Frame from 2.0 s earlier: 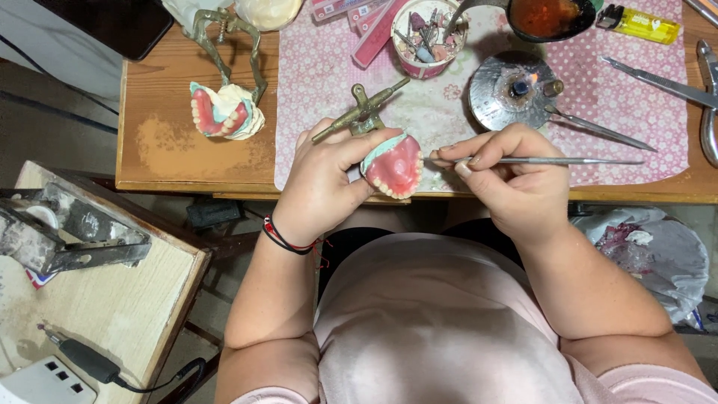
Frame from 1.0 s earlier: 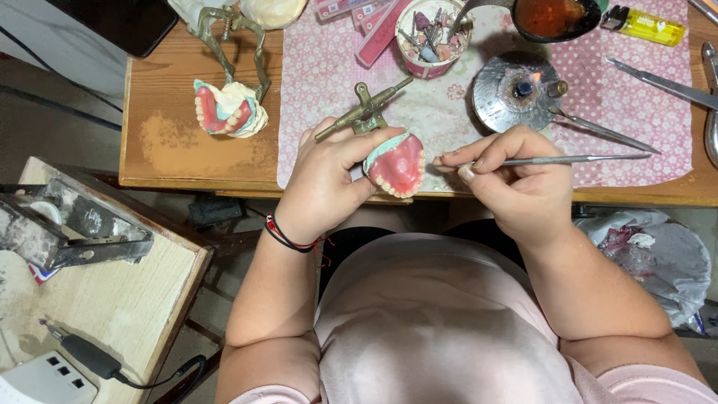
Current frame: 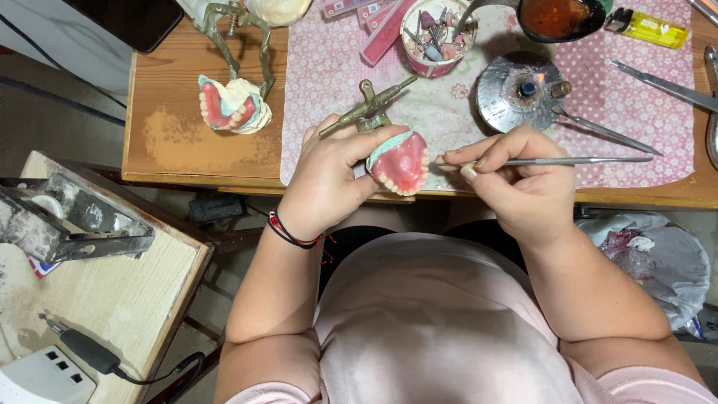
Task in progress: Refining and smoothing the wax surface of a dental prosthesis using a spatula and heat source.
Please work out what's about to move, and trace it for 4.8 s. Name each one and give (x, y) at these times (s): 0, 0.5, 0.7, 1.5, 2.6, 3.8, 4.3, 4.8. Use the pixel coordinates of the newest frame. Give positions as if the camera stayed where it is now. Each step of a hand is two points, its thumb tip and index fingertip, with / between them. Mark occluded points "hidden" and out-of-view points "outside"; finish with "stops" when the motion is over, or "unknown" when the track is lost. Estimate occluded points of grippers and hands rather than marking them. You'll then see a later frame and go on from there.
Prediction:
upper wax denture on brass articulator mount: (392, 154) (392, 154) (391, 154) (391, 153) (388, 148) (375, 148) (377, 148) (384, 143)
long metal wax spatula: (541, 162) (538, 162) (538, 164) (536, 169) outside (683, 123) (571, 190) (524, 189)
left hand: (374, 177)/(404, 129) (374, 177)/(404, 129) (374, 177)/(403, 130) (373, 179)/(402, 128) (369, 176)/(396, 127) (355, 176)/(378, 125) (363, 177)/(376, 126) (372, 178)/(385, 112)
right hand: (471, 169)/(487, 170) (467, 172)/(484, 172) (468, 171)/(485, 171) (465, 173)/(482, 177) (680, 2)/outside (633, 90)/(678, 110) (499, 171)/(531, 173) (454, 179)/(480, 179)

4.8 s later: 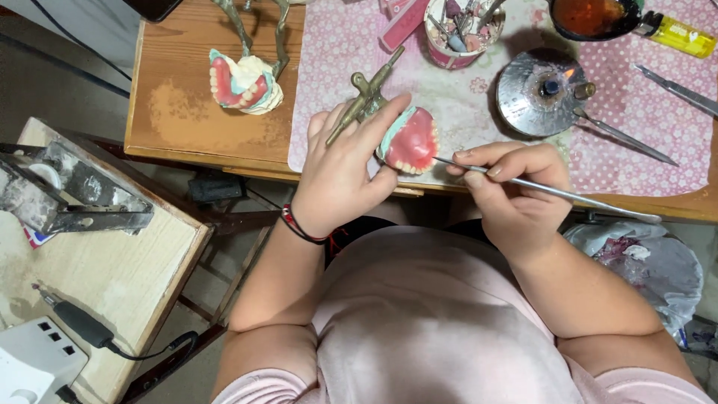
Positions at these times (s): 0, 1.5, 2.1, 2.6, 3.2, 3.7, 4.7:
long metal wax spatula: (543, 189) (498, 212) (499, 205) (501, 204) (503, 201) (502, 202) (498, 207)
left hand: (386, 168)/(405, 100) (379, 164)/(372, 114) stops
right hand: (471, 174)/(499, 175) (437, 178)/(447, 194) (440, 179)/(449, 195) (447, 183)/(450, 195) (445, 182)/(455, 194) (437, 181)/(452, 193) (444, 180)/(452, 195)

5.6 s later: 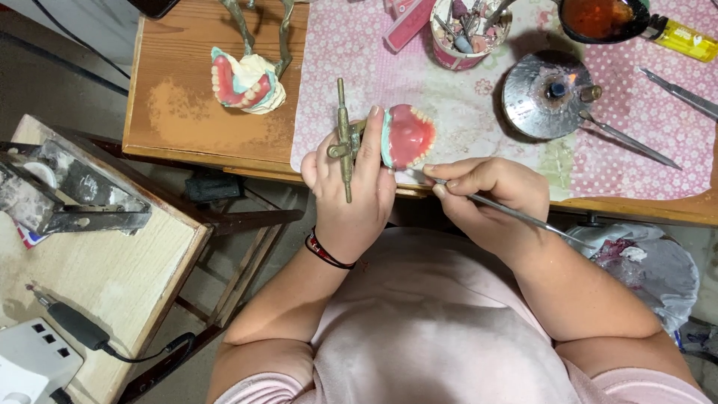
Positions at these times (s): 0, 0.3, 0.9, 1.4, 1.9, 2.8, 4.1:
upper wax denture on brass articulator mount: (396, 137) (396, 136) (393, 133) (393, 130) (390, 132) (390, 128) (438, 112)
long metal wax spatula: (500, 208) (505, 205) (498, 204) (494, 196) (667, 156) outside (658, 73)
left hand: (377, 161)/(379, 116) (378, 161)/(379, 114) (384, 156)/(374, 112) (385, 161)/(372, 110) (384, 161)/(372, 113) (386, 161)/(370, 107) (444, 152)/(431, 82)
right hand: (439, 186)/(452, 196) (441, 186)/(456, 195) (436, 182)/(445, 196) (439, 182)/(444, 186) (592, 130)/(626, 135) outside outside

